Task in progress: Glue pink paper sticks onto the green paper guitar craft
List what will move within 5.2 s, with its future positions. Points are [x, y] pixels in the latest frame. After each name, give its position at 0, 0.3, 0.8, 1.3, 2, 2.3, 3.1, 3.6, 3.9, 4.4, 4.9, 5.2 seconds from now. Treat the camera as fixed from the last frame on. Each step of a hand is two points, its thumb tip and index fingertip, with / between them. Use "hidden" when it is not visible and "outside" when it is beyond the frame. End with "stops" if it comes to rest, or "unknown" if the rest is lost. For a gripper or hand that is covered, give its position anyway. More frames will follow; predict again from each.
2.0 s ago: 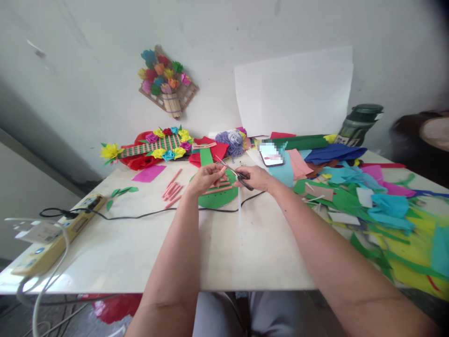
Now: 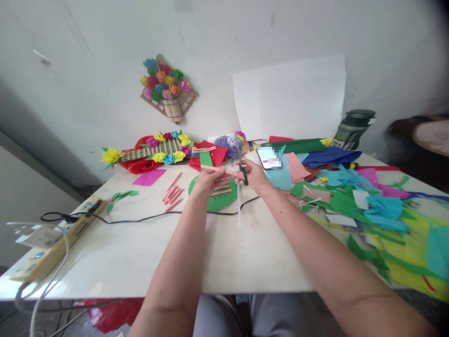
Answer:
pink paper stick: [219, 170] [208, 166] [210, 164] [211, 166] [210, 167] [213, 166] [226, 165] [218, 170] [212, 168] [209, 173] stops
black-handled scissors: [242, 165] [237, 169] [232, 173] [232, 173] [245, 161] [267, 152] [290, 169] stops
left hand: [224, 169]/[225, 169] [214, 162]/[215, 163] [214, 161]/[217, 161] [218, 162]/[220, 162] [217, 164]/[218, 165] [220, 164]/[220, 168] [229, 170]/[229, 168] [218, 173]/[218, 171] [193, 164]/[195, 167] [197, 171]/[197, 174] [200, 175]/[198, 175] [199, 175]/[198, 175]
right hand: [233, 173]/[236, 165] [230, 172]/[234, 173] [224, 176]/[230, 179] [226, 176]/[231, 179] [240, 167]/[242, 166] [267, 161]/[271, 156] [288, 170]/[292, 166] [229, 169]/[224, 163] [222, 168]/[222, 169] [218, 171]/[217, 171] [223, 166]/[222, 166] [222, 168]/[221, 168]

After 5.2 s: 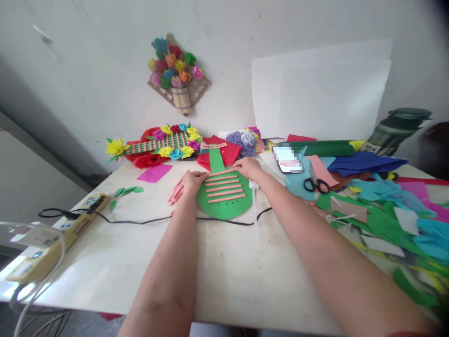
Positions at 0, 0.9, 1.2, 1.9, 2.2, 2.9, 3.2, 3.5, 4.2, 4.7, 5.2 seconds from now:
pink paper stick: [221, 172] [220, 173] [221, 167] [241, 161] [242, 162] [238, 162] [238, 163] [233, 162] [214, 157] [214, 157] [217, 161]
black-handled scissors: [314, 179] [314, 179] [314, 179] [314, 179] [315, 177] [313, 177] [317, 173] [316, 154] [246, 168] [242, 171] [240, 173]
left hand: [209, 175]/[207, 174] [207, 175]/[207, 176] [204, 166]/[201, 167] [250, 160]/[248, 166] [253, 162]/[248, 169] [247, 162]/[242, 167] [245, 161]/[241, 166] [239, 159]/[237, 163] [216, 154]/[217, 156] [212, 152]/[215, 155] [217, 158]/[219, 157]
right hand: [234, 168]/[232, 168] [231, 171]/[231, 172] [233, 166]/[234, 168] [271, 166]/[270, 167] [317, 172]/[319, 170] [314, 182]/[317, 176] [318, 177]/[320, 174] [317, 164]/[322, 155] [240, 175]/[242, 170] [240, 181]/[242, 176] [239, 182]/[241, 176]

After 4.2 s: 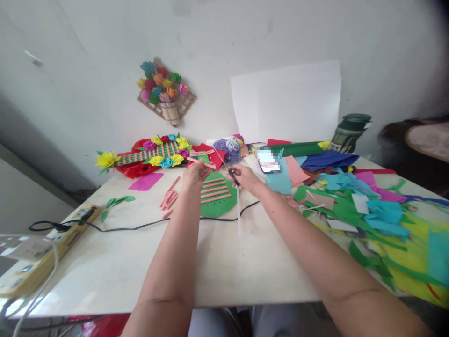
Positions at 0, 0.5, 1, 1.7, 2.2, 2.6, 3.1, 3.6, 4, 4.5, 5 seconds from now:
pink paper stick: [201, 163] [201, 162] [204, 166] [206, 167] [207, 166] [207, 166] [207, 166] [207, 166] [213, 165] [219, 170] [224, 172]
black-handled scissors: [229, 170] [226, 173] [225, 175] [226, 175] [226, 176] [226, 175] [226, 175] [227, 175] [232, 174] [239, 173] [237, 174]
left hand: [203, 160]/[203, 161] [199, 159]/[202, 161] [204, 163]/[206, 162] [204, 165]/[206, 162] [205, 165]/[206, 163] [205, 164]/[206, 162] [205, 165]/[206, 162] [205, 165]/[207, 162] [214, 160]/[215, 162] [226, 168]/[224, 167] [232, 173]/[231, 169]

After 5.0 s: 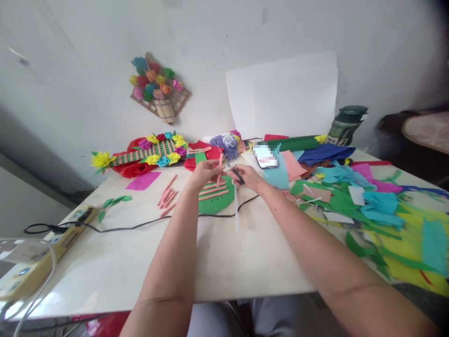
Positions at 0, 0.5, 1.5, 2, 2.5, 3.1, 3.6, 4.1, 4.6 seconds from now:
pink paper stick: [220, 168] [221, 170] [217, 172] [220, 169] [219, 168] [210, 166] [206, 171] [205, 175] [205, 176]
black-handled scissors: [234, 170] [234, 172] [234, 164] [288, 153] [287, 169] [290, 171] stops
left hand: [228, 169]/[227, 165] [230, 170]/[230, 168] [224, 169]/[224, 167] [224, 164]/[223, 166] [222, 165]/[219, 166] [207, 163]/[204, 166] [196, 172]/[194, 175] [196, 177]/[194, 177] [196, 177]/[194, 178]
right hand: [229, 173]/[229, 175] [227, 174]/[229, 176] [232, 170]/[234, 166] [284, 160]/[287, 159] [289, 169]/[294, 164] [215, 170]/[214, 168] [212, 170]/[212, 169] [213, 173]/[213, 173] [214, 173]/[213, 174]

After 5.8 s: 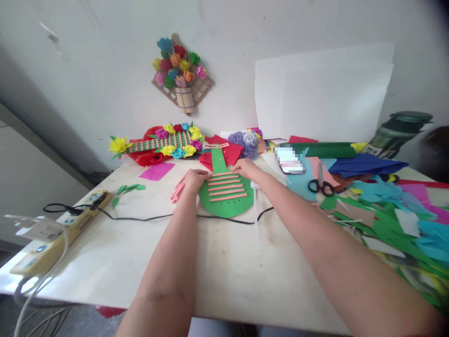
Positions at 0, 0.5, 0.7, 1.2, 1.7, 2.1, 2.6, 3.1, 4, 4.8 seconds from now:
pink paper stick: [222, 173] [221, 174] [221, 174] [222, 173] [220, 173] [220, 173] [220, 161] [226, 161] [224, 174] [221, 173]
white hot glue gun: [255, 185] [255, 185] [255, 185] [255, 185] [255, 185] [255, 185] [255, 185] [257, 183] [261, 179] [272, 167]
right hand: [234, 172]/[231, 172] [234, 171]/[231, 172] [234, 171]/[231, 172] [234, 169]/[233, 171] [230, 172]/[229, 172] [231, 172]/[230, 173] [230, 163]/[231, 163] [237, 167]/[237, 170] [269, 187]/[267, 177] [271, 175]/[273, 174]

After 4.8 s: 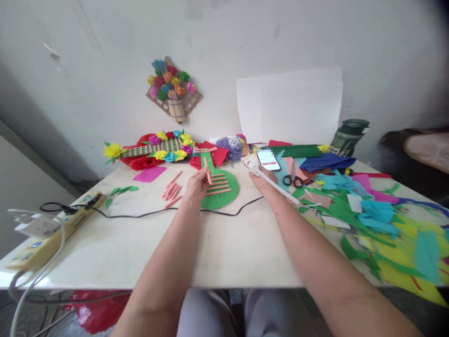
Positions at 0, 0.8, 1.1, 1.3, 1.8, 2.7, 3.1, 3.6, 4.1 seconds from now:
left hand: [207, 169]/[208, 168] [209, 168]/[209, 170] [210, 169]/[210, 171] [211, 170]/[212, 170] [212, 171]/[214, 171] [214, 171]/[215, 172] stops
right hand: [251, 172]/[254, 172] [235, 178]/[237, 179] [235, 178]/[236, 179] [235, 177]/[236, 179] [235, 175]/[238, 181] [235, 175]/[240, 181] [236, 173]/[241, 180] stops

